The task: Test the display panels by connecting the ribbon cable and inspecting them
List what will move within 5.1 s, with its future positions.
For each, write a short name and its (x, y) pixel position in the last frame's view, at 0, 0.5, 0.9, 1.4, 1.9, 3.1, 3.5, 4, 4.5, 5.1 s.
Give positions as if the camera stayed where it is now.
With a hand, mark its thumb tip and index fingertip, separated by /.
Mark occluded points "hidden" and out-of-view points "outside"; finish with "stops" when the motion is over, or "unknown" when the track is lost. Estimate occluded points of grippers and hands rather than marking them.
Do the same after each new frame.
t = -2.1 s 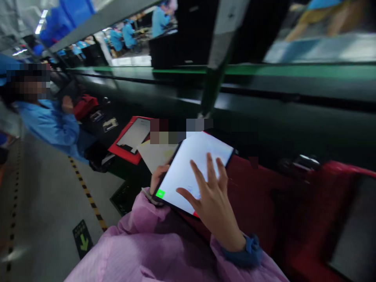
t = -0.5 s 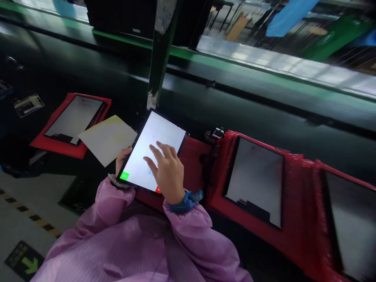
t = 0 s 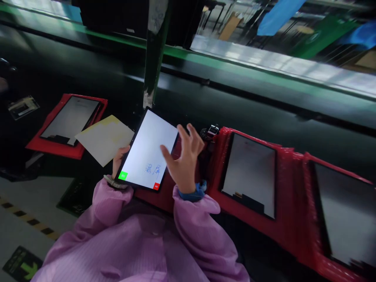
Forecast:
display panel with silver back: (149, 150) (166, 162) (166, 165) (169, 161) (193, 167) (180, 157) stops
black test ribbon cable with orange lead: hidden (150, 133) (150, 133) (150, 133) (150, 133) (162, 149) (162, 151) (160, 155) stops
left hand: (129, 145)/(132, 151) (170, 155)/(172, 140) (137, 162)/(139, 152) (138, 164)/(142, 154) (146, 175)/(150, 165) (155, 140)/(156, 141) (157, 140)/(155, 141) stops
right hand: (162, 146)/(176, 126) (182, 150)/(164, 135) (185, 150)/(166, 135) (184, 155)/(167, 135) (209, 171)/(219, 151) (155, 149)/(161, 154) (165, 154)/(168, 150) (163, 186)/(159, 189) (163, 186)/(160, 191) (179, 187)/(178, 187)

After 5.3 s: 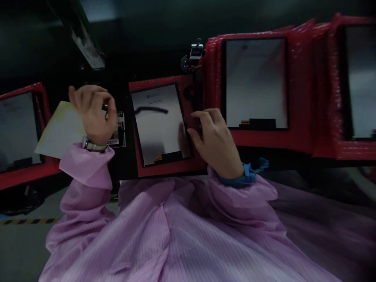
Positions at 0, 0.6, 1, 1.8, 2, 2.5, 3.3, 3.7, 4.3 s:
black test ribbon cable with orange lead: (147, 109) (148, 101) stops
wavy black ribbon cable: hidden hidden (182, 99) (156, 144) (163, 136) (157, 129) (188, 138) (182, 153) (172, 162)
left hand: (112, 100)/(110, 102) (123, 108)/(122, 92) (151, 132)/(153, 127) (147, 128)/(158, 129) (156, 145)/(155, 147) (149, 128)/(145, 115) (158, 163)/(160, 156) (158, 168)/(163, 161) (159, 169)/(163, 164)
right hand: (192, 129)/(188, 118) (199, 115)/(190, 114) (178, 121)/(179, 121) (166, 132)/(166, 138) (172, 127)/(169, 134) (174, 132)/(166, 127) (161, 142)/(162, 145) (161, 150)/(160, 155) (166, 150)/(158, 156)

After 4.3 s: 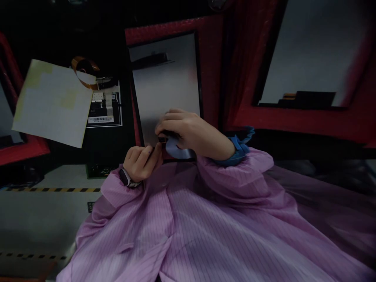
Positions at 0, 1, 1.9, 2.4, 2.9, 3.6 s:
display panel with silver back: (166, 90) (166, 90) (166, 90) (166, 90) (166, 90) (167, 101)
red bubble-wrap sleeve: (175, 90) (175, 90) (175, 90) (175, 90) (175, 90) (176, 105)
wavy black ribbon cable: (175, 146) (186, 142) (153, 99) (155, 95) (155, 94) (151, 103)
left hand: (158, 152)/(164, 147) (159, 151)/(162, 144) (159, 150)/(162, 143) (158, 151)/(161, 143) (160, 152)/(162, 144) (152, 151)/(146, 135)
right hand: (168, 131)/(159, 138) (162, 135)/(159, 139) (175, 140)/(160, 138) (176, 139)/(160, 136) (175, 140)/(159, 136) (179, 159)/(177, 133)

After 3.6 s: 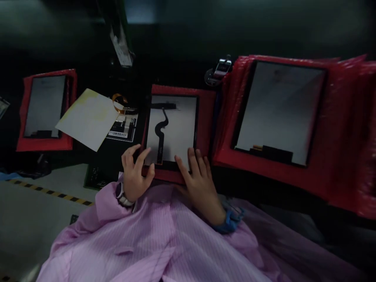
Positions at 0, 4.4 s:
display panel with silver back: (172, 131) (51, 103)
red bubble-wrap sleeve: (178, 135) (53, 112)
left hand: (153, 165)/(151, 151) (33, 123)/(24, 117)
right hand: (175, 180)/(176, 156) (171, 162)/(170, 152)

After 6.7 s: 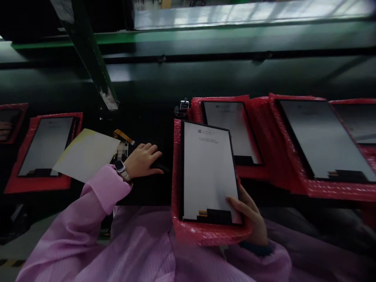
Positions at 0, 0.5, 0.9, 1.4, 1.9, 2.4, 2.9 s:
black test ribbon cable with orange lead: (153, 158) (136, 138) (114, 131) (152, 156) (151, 160) (152, 159) (152, 157)
display panel with silver back: (210, 174) (198, 171) (157, 156) (156, 146) stops
red bubble-wrap sleeve: (209, 184) (197, 181) (158, 162) (159, 153) stops
left hand: (164, 167)/(160, 158) (144, 136)/(145, 138) (107, 134)/(111, 130) (153, 153)/(151, 158) (154, 149)/(153, 144) (151, 154)/(151, 156) (153, 154)/(150, 154)
right hand: (231, 194)/(224, 176) (216, 191)/(212, 175) (172, 169)/(171, 154) (156, 158)/(155, 155) (154, 162)/(154, 162) (157, 163)/(156, 161) (152, 162)/(157, 159)

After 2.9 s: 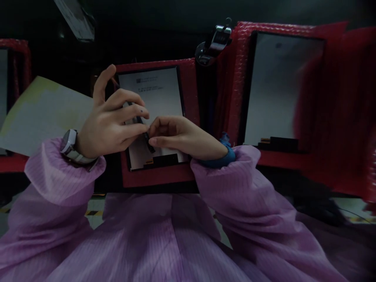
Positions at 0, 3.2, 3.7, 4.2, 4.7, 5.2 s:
black test ribbon cable with orange lead: (145, 135) (136, 135) (137, 135) (137, 132) (139, 134) (138, 135)
right hand: (146, 145)/(153, 138) (151, 155)/(162, 159) (152, 158)/(155, 162) (152, 159)/(157, 160) stops

